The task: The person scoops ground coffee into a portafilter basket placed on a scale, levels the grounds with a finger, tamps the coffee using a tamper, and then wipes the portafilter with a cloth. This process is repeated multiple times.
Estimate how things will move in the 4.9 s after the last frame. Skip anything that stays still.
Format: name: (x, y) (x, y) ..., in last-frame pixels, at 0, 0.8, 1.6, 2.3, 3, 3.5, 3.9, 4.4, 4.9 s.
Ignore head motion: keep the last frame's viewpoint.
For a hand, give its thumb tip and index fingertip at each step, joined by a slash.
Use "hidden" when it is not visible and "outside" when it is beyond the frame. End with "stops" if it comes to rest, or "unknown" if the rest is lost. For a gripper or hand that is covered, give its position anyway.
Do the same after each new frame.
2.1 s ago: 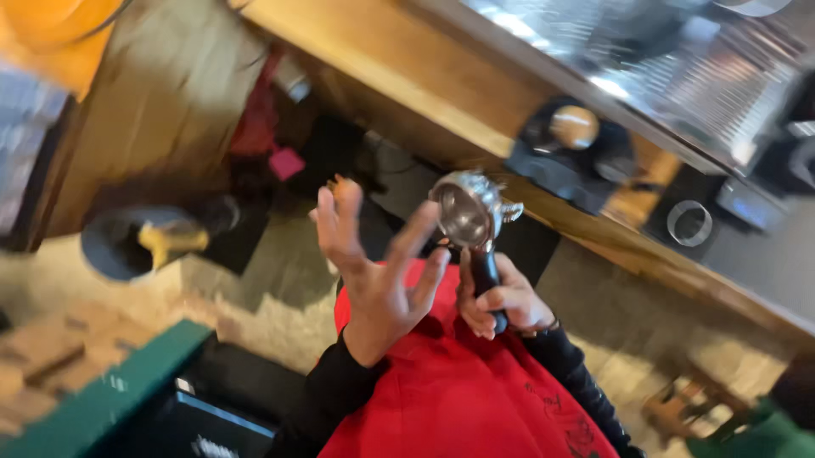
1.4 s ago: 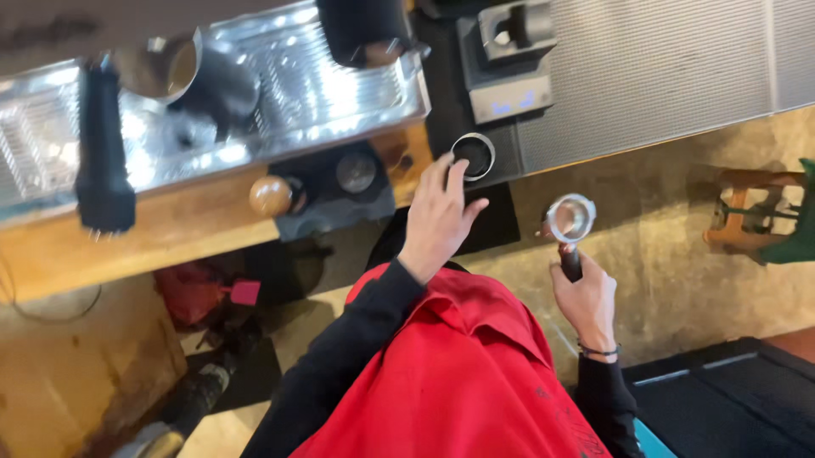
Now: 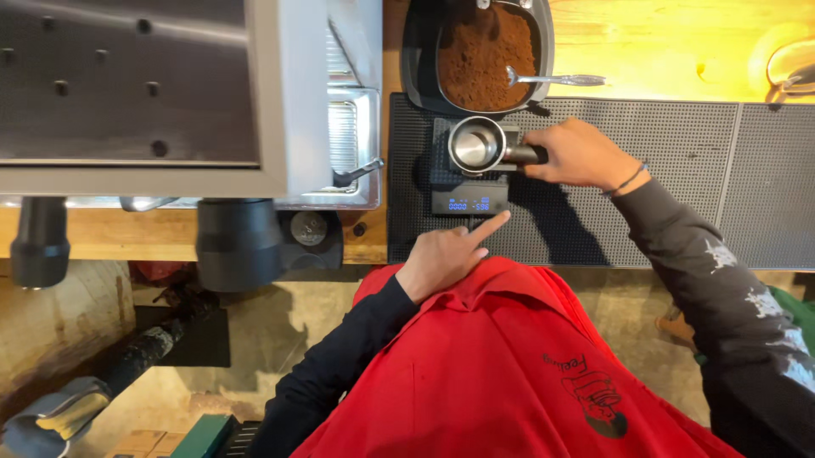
metal spoon: (553, 79) (545, 86) (569, 44) (564, 47) (517, 127) (579, 91) (565, 78) (581, 94) (557, 127)
left hand: (480, 251)/(507, 214) (496, 232)/(506, 213) (484, 233)/(495, 212) (473, 240)/(482, 221) (470, 248)/(478, 229) (470, 246)/(480, 229) (470, 245)/(477, 226) (470, 246)/(478, 227) (470, 252)/(463, 257)
right hand: (523, 170)/(533, 156) (545, 88)/(539, 82) (583, 33)/(575, 38) (583, 28)/(570, 44) (531, 126)/(524, 121) (612, 85)/(600, 82) (579, 71)/(572, 69) (604, 86)/(594, 86) (580, 121)/(572, 121)

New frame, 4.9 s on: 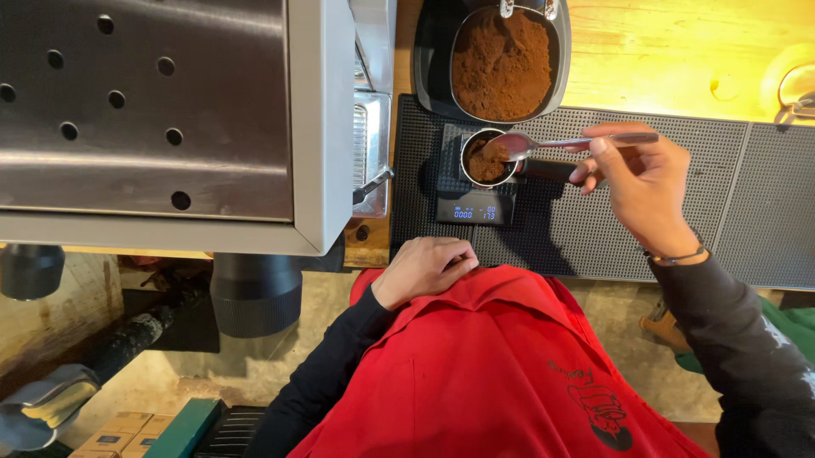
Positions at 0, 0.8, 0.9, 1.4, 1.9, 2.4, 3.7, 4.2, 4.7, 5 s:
metal spoon: (569, 142) (573, 149) (574, 143) (587, 135) (573, 81) (562, 84) (568, 141) (607, 82) (559, 95) (559, 95)
left hand: (471, 261)/(464, 265) (478, 264)/(450, 268) (477, 264)/(452, 266) (474, 260)/(456, 264) (473, 259)/(459, 260) (473, 266)/(465, 266) (469, 262)/(462, 262) (468, 261)/(461, 260) (468, 268)/(460, 267) (460, 292)/(455, 293)
right hand: (594, 139)/(585, 138) (595, 148)/(586, 145) (601, 143)/(593, 138) (624, 127)/(611, 126) (590, 77)/(587, 72) (562, 146)/(562, 117) (600, 126)/(589, 133) (635, 70)/(622, 76) (567, 176)/(565, 151) (534, 184)/(550, 182)

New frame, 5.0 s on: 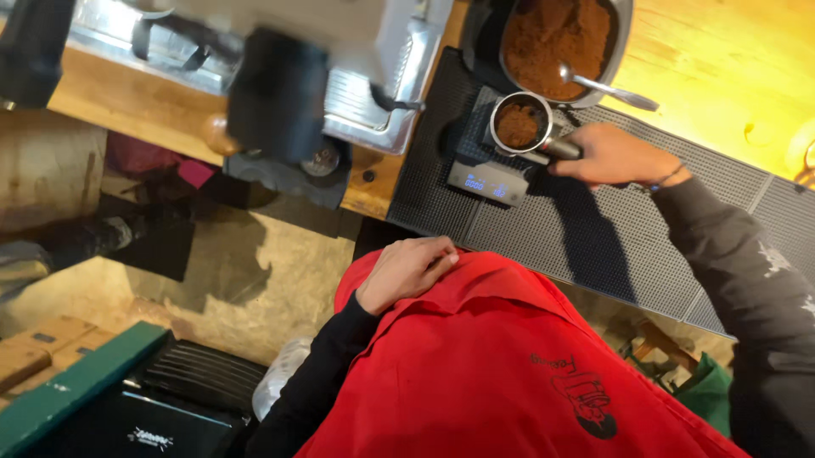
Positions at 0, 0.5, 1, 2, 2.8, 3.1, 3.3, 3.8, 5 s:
black-handled portafilter: (550, 144) (422, 229) (314, 229) (316, 231) (311, 231) (309, 229) stops
metal dosing ring: (521, 123) (414, 201) (324, 204) (339, 209) (338, 210) (334, 208) (330, 206) stops
needle whisk with black handle: (368, 176) (368, 176) (368, 176) (339, 233) (311, 207) hidden hidden hidden hidden
left hand: (454, 257)/(448, 259) (335, 255)/(320, 260) (252, 277)/(257, 266) (332, 269)/(327, 279) (331, 266)/(321, 278) (327, 264)/(315, 276) (322, 263)/(308, 273) stops
right hand: (555, 172)/(570, 176) (434, 263)/(440, 254) (316, 234)/(324, 246) (324, 234)/(340, 222) (311, 215)/(312, 205) (310, 225)/(316, 218) (310, 205)/(316, 194) (300, 207)/(309, 207) (295, 216)/(301, 216)

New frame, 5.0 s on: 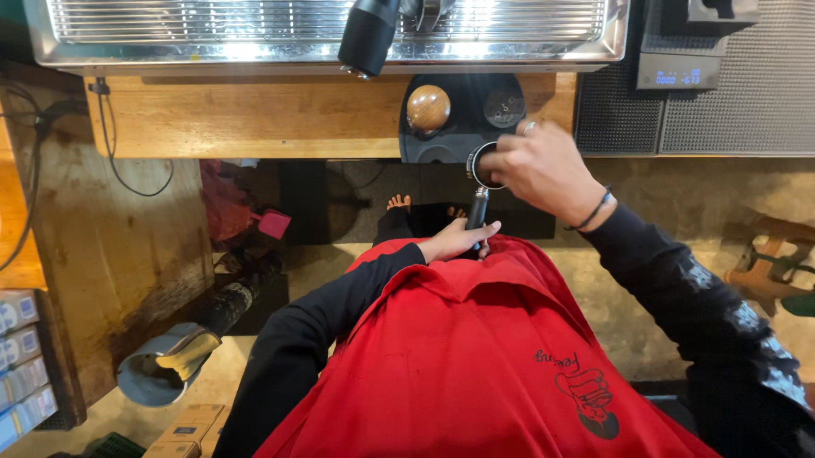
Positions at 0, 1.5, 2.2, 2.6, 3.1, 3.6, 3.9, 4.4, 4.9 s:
needle whisk with black handle: hidden hidden hidden hidden hidden (530, 187) (562, 185) (558, 103) (558, 103)
left hand: (499, 229)/(486, 245) (498, 229)/(486, 245) (501, 228)/(489, 245) (504, 228)/(491, 244) (503, 228)/(491, 245) (504, 229)/(493, 244) (504, 226)/(491, 243) (506, 240)/(497, 234) (497, 265)/(491, 221)
right hand: (492, 177)/(497, 176) (490, 179)/(489, 174) (505, 189)/(507, 183) (502, 159)/(506, 157) (491, 179)/(490, 169) (528, 201)/(532, 182) (560, 200)/(570, 183) (567, 137)/(581, 126) (483, 199)/(477, 222)

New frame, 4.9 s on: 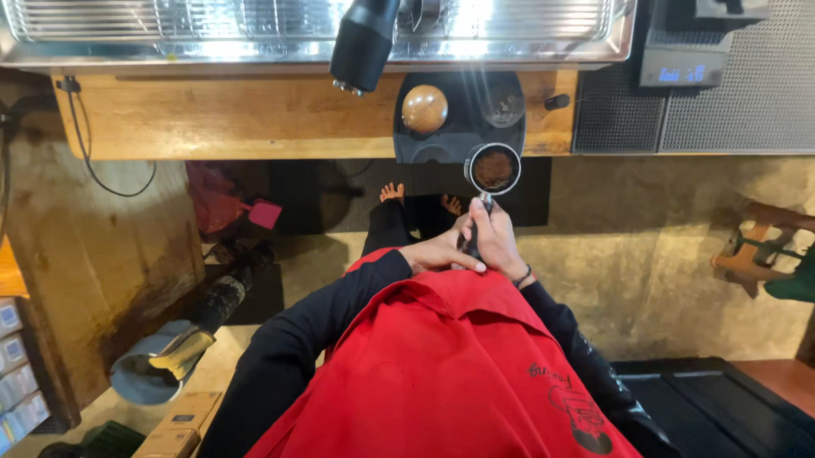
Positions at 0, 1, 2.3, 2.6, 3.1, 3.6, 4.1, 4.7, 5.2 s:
metal dosing ring: (494, 169) (585, 152) (617, 126) stops
round black coffee distributor: (502, 107) (502, 107) (488, 167) (493, 169) (492, 168) (504, 111) (500, 109) stops
wooden-handled tamper: (424, 109) (424, 109) (424, 109) (424, 109) (424, 109) (424, 109) (424, 109) (481, 166) (478, 158)
left hand: (493, 266)/(486, 218) (499, 238)/(495, 241) (500, 241)/(497, 245) (501, 244)/(499, 248) (503, 236)/(499, 248) (505, 237)/(499, 247) (499, 238)/(495, 244) (499, 245)/(491, 253) (499, 251)/(492, 258)
right hand: (478, 198)/(472, 221) (550, 165)/(595, 133) (504, 187)/(475, 187) (477, 144)/(523, 132) (484, 152)/(504, 118) (488, 132)/(509, 89) (431, 148)/(427, 103) (492, 197)/(478, 194) (477, 185)/(483, 186)

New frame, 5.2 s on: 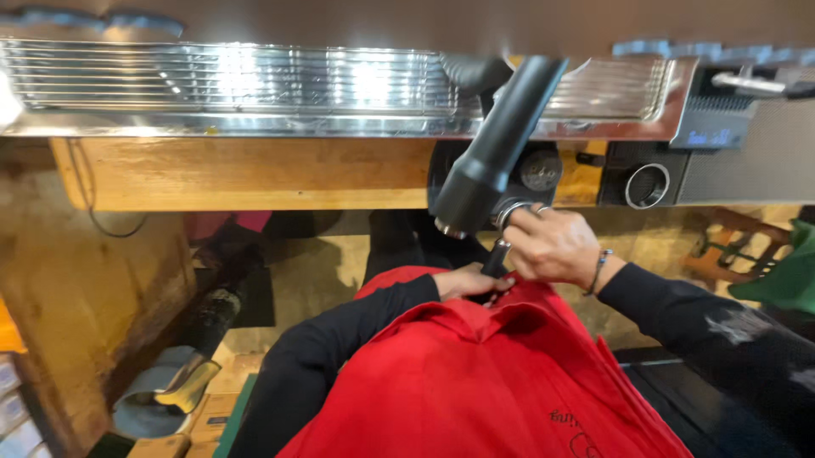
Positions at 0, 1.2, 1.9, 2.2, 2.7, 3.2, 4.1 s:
black-handled portafilter: (502, 242) (498, 239) (222, 123) (54, 42) (115, 55) (117, 99) (117, 99)
wooden-handled tamper: (517, 218) (477, 174) stops
steel pitcher: (490, 73) (490, 73) (490, 73) (490, 73) (490, 73) (490, 73) (195, 54)
left hand: (514, 285)/(507, 290) (468, 283)/(433, 239) (279, 390)/(297, 343) (127, 379)/(171, 313) (60, 49)/outside outside (232, 411)/(256, 389)
right hand: (513, 243)/(520, 245) (466, 268)/(476, 265) (153, 170)/(186, 153) outside (90, 113)/(107, 91) (518, 162)/(536, 136) (296, 100)/(277, 113)

